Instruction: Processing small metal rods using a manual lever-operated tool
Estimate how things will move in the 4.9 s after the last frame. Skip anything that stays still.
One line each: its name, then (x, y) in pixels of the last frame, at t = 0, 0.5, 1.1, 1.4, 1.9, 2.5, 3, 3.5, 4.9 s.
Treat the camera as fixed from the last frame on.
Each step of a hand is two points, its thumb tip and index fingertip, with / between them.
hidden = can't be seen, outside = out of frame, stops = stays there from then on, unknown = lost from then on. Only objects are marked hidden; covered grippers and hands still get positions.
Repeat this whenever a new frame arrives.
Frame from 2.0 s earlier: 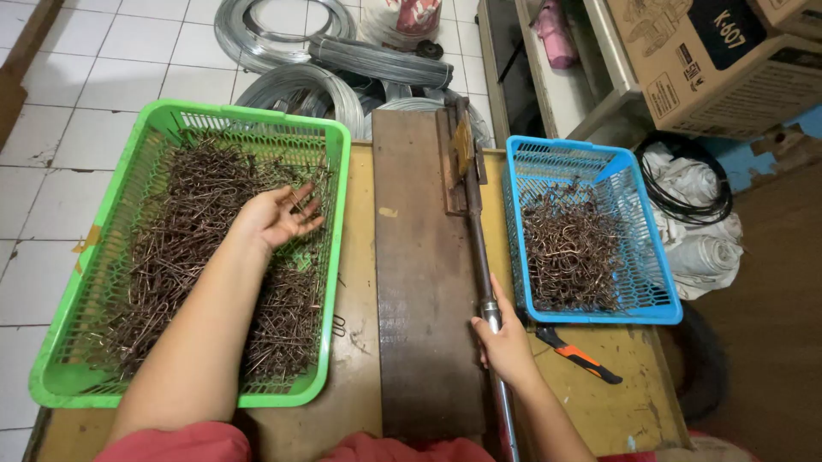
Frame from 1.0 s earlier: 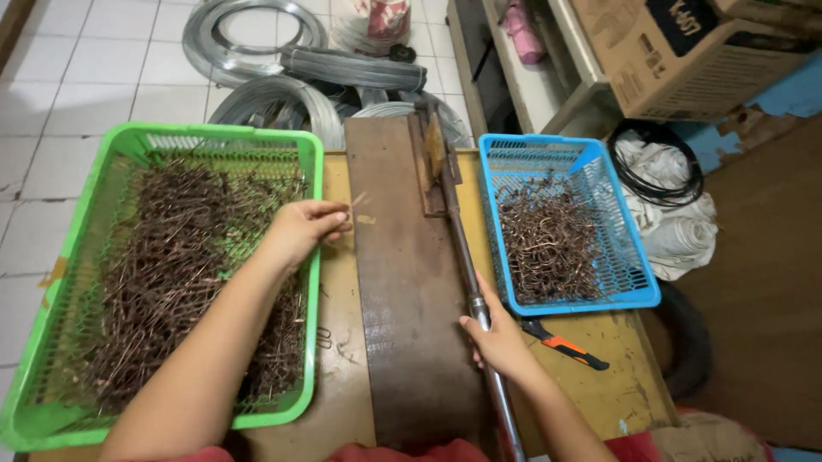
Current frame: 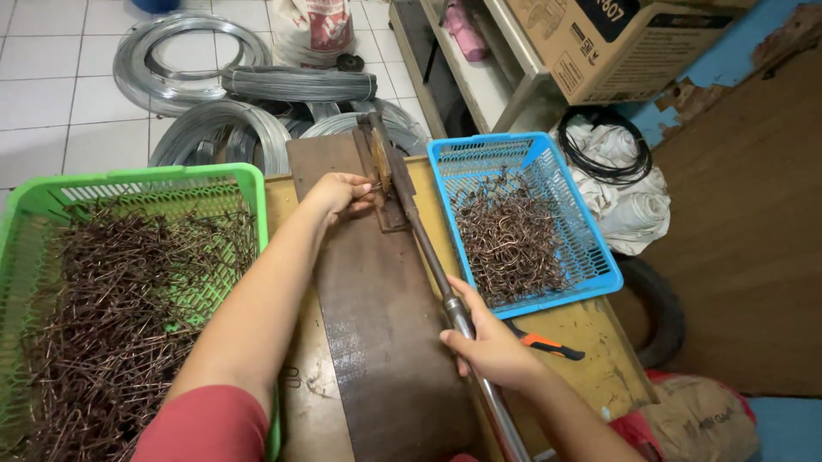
small copper-colored wire rod: (384, 184) (387, 187) (381, 190) (390, 186) (395, 183) (396, 182) (401, 187) stops
left hand: (370, 188)/(372, 183) (376, 189)/(372, 183) (370, 187)/(367, 191) (375, 186)/(376, 191) (382, 186)/(378, 188) (383, 187)/(380, 182) (490, 267)/(492, 225) (486, 264)/(488, 230) (378, 203)/(360, 178)
right hand: (444, 336)/(446, 277) (445, 336)/(445, 280) (443, 332)/(446, 281) (442, 332)/(446, 281) (434, 335)/(441, 286) (439, 334)/(445, 283) (434, 329)/(439, 306) (424, 330)/(437, 329) (428, 329)/(437, 324)

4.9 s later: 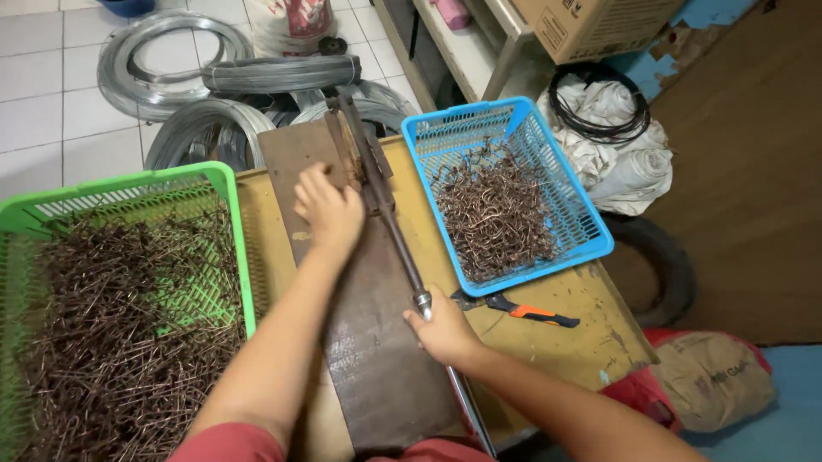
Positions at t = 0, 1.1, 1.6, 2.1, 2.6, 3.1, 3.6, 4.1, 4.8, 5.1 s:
long steel tool lever: (415, 278) (424, 264) (417, 277) (418, 281) (418, 278) (419, 275) stops
small copper-colored wire rod: (363, 177) (368, 209) (364, 199) (403, 208) hidden hidden hidden hidden hidden hidden
left hand: (348, 191)/(325, 167) (361, 204)/(363, 198) (358, 178)/(358, 171) (411, 196)/(411, 189) (331, 157)/(345, 150) (222, 275)/(192, 266) (196, 281)/(192, 259) (191, 281)/(196, 271) (205, 264)/(207, 239) (191, 242)/(168, 216)
right hand: (407, 314)/(417, 307) (415, 295)/(432, 255) (413, 309)/(422, 276) stops

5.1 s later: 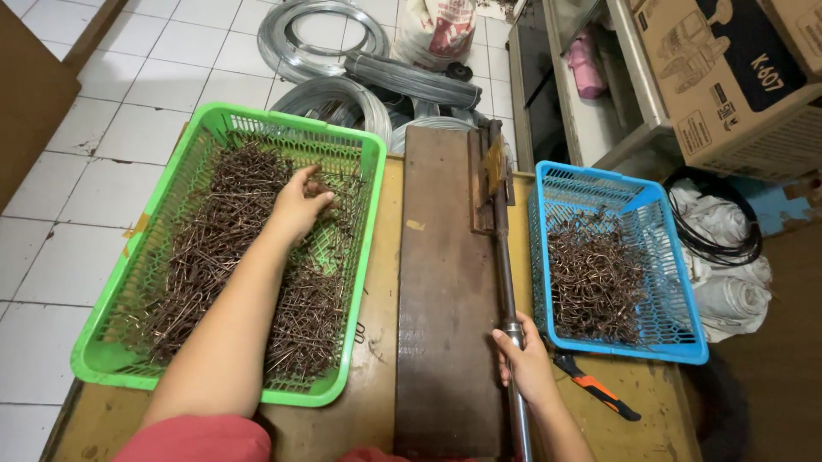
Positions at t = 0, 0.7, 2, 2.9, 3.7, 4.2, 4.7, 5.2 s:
small copper-colored wire rod: (321, 191) (370, 189) (485, 194) (487, 190) (499, 192) stops
left hand: (330, 195)/(320, 166) (357, 176)/(355, 162) (480, 186)/(477, 182) (477, 186)/(475, 188) (578, 292)/(593, 255) (575, 300)/(582, 271) (568, 297)/(584, 271) (561, 296)/(585, 268)
right hand: (496, 333)/(506, 314) (498, 332)/(511, 302) (511, 337)/(522, 302) (506, 334)/(520, 297) (502, 329)/(518, 296) (485, 330)/(500, 334) stops

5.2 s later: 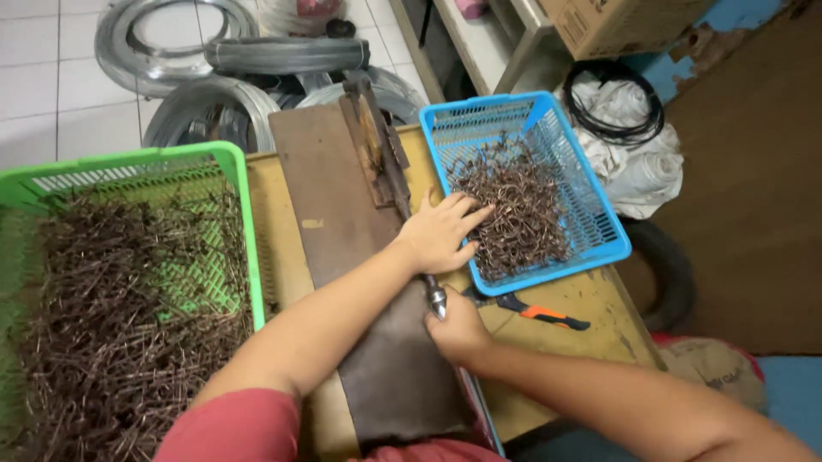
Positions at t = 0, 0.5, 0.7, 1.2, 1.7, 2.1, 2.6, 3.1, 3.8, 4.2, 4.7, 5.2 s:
long steel tool lever: (429, 278) (429, 278) (430, 277) (428, 277) (443, 242) (437, 273) (432, 276) stops
small copper-colored wire rod: (376, 164) (376, 164) (373, 165) (367, 165) (375, 184) (382, 192) (408, 218) hidden hidden hidden hidden hidden
small copper-colored wire rod: hidden hidden hidden hidden hidden hidden hidden hidden hidden hidden (158, 224) (183, 220)
left hand: (476, 247)/(491, 210) (483, 248)/(490, 211) (387, 177)/(365, 156) (357, 164)/(355, 165) (365, 184)/(366, 181) (368, 194)/(372, 189) (400, 225)/(400, 224) (405, 198)/(423, 201) (190, 253)/(180, 246) (190, 261)/(189, 263) (153, 228)/(151, 226) (161, 214)/(158, 218)
right hand: (427, 310)/(430, 306) (429, 309)/(432, 306) (430, 313)/(433, 312) (420, 313)/(431, 295) (433, 270)/(448, 236) (428, 306)/(442, 272) (424, 307)/(434, 282) (424, 305)/(434, 279) (426, 306)/(423, 290) (426, 307)/(422, 293) (426, 307)/(422, 292) (424, 308)/(434, 274)

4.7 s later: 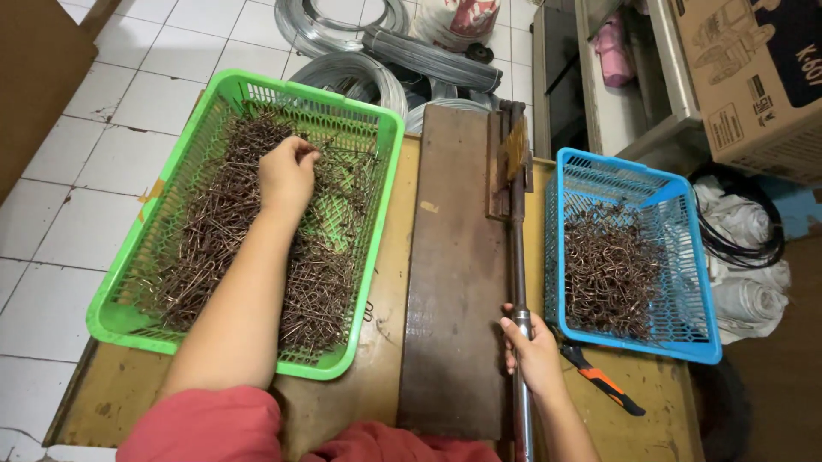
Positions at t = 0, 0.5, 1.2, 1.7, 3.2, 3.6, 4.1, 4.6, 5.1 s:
long steel tool lever: (520, 293) (520, 292) (577, 256) (560, 264) (526, 286) (520, 285) (515, 287) (512, 290) (510, 294)
small copper-colored wire rod: (312, 154) (331, 159) (473, 168) (487, 170) (515, 169) stops
left hand: (316, 155)/(314, 153) (327, 147)/(323, 149) (460, 152)/(454, 154) (477, 157)/(469, 161) (589, 243)/(600, 208) (572, 259)/(576, 231) (565, 263)/(575, 236) (566, 260)/(587, 230) (569, 261)/(592, 226)
right hand: (504, 321)/(502, 307) (503, 320)/(520, 296) (577, 282)/(574, 250) (554, 299)/(557, 265) (510, 319)/(530, 286) (504, 314)/(508, 300) (495, 311)/(508, 319) (499, 322)/(505, 324) (497, 323)/(505, 324)

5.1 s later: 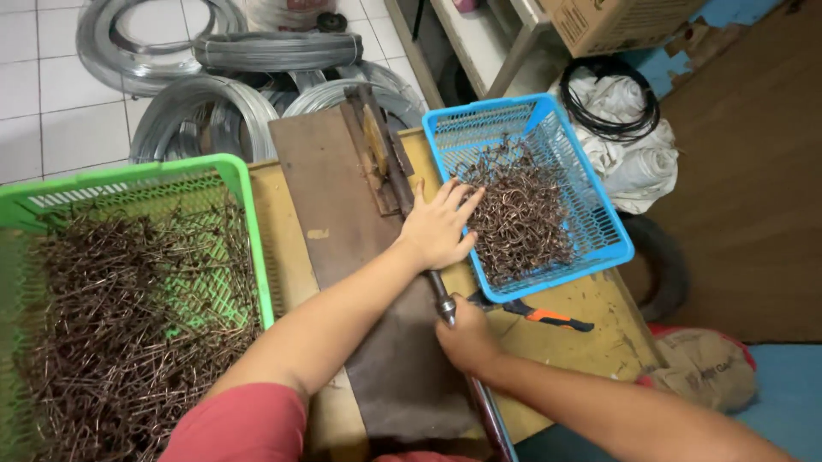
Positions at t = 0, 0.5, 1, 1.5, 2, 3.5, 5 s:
long steel tool lever: (438, 285) (438, 285) (438, 284) (459, 251) (458, 280) (441, 292) (437, 284)
small copper-colored wire rod: (380, 171) (376, 168) (373, 166) (376, 180) (400, 202) hidden hidden
left hand: (474, 236)/(481, 191) (391, 191)/(392, 166) (363, 167)/(365, 164) (371, 177)/(373, 170) (384, 211)/(389, 205) (319, 195)/(324, 179) (224, 285)/(228, 278)
right hand: (436, 320)/(444, 316) (434, 318)/(444, 317) (426, 322)/(440, 297) (461, 284)/(467, 247) (453, 317)/(458, 281) (437, 320)/(443, 278) (433, 315)/(441, 270)

